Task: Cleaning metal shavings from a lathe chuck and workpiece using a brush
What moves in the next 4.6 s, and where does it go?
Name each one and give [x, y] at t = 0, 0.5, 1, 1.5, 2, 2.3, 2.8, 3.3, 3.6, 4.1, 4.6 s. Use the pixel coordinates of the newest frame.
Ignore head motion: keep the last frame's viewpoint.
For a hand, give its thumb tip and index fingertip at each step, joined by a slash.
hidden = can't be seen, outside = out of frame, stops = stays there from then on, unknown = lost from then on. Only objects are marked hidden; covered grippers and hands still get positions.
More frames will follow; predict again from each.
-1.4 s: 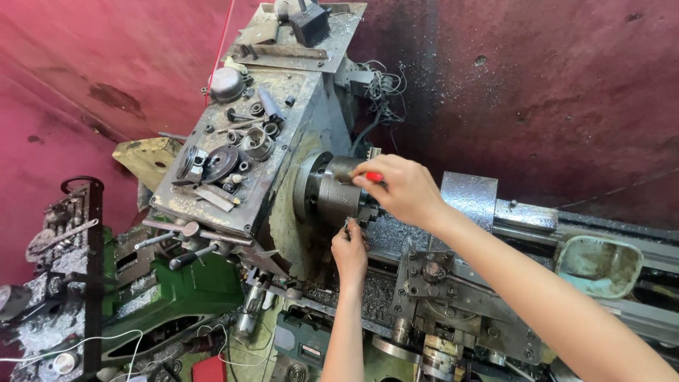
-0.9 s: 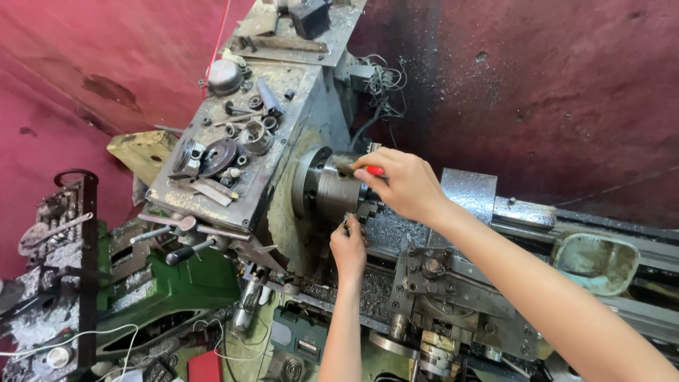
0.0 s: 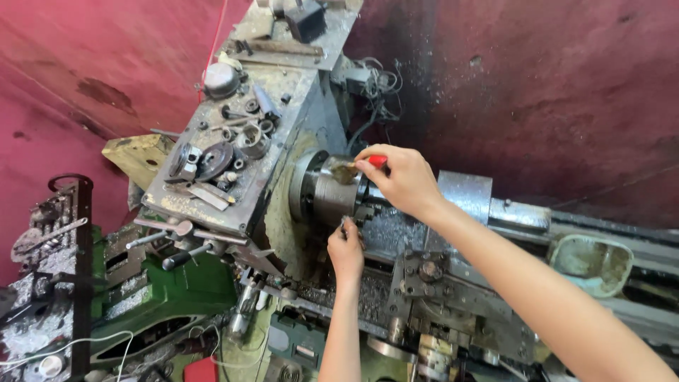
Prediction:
small red-handled brush: [361, 166] [356, 181] [363, 164] [361, 165] [361, 163] [360, 163] [363, 164] [363, 163] [363, 162] [362, 165] [349, 176]
right hand: [359, 165]/[359, 162] [353, 180]/[352, 180] [362, 167]/[361, 163] [360, 167]/[361, 164] [360, 167]/[359, 163] [360, 166]/[359, 162] [361, 168]/[361, 164] [361, 168]/[362, 163] [360, 166]/[362, 162] [361, 168]/[360, 164] [346, 177]/[348, 176]

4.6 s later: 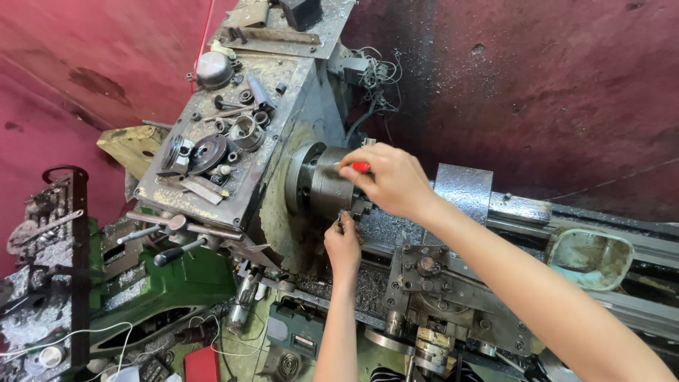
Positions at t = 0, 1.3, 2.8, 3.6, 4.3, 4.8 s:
small red-handled brush: [346, 168] [340, 176] [350, 163] [357, 151] [349, 157] [358, 158]
right hand: [343, 169]/[345, 168] [339, 177]/[338, 173] [351, 170]/[351, 167] [356, 151]/[356, 147] [348, 159]/[350, 156] [355, 160]/[358, 161]

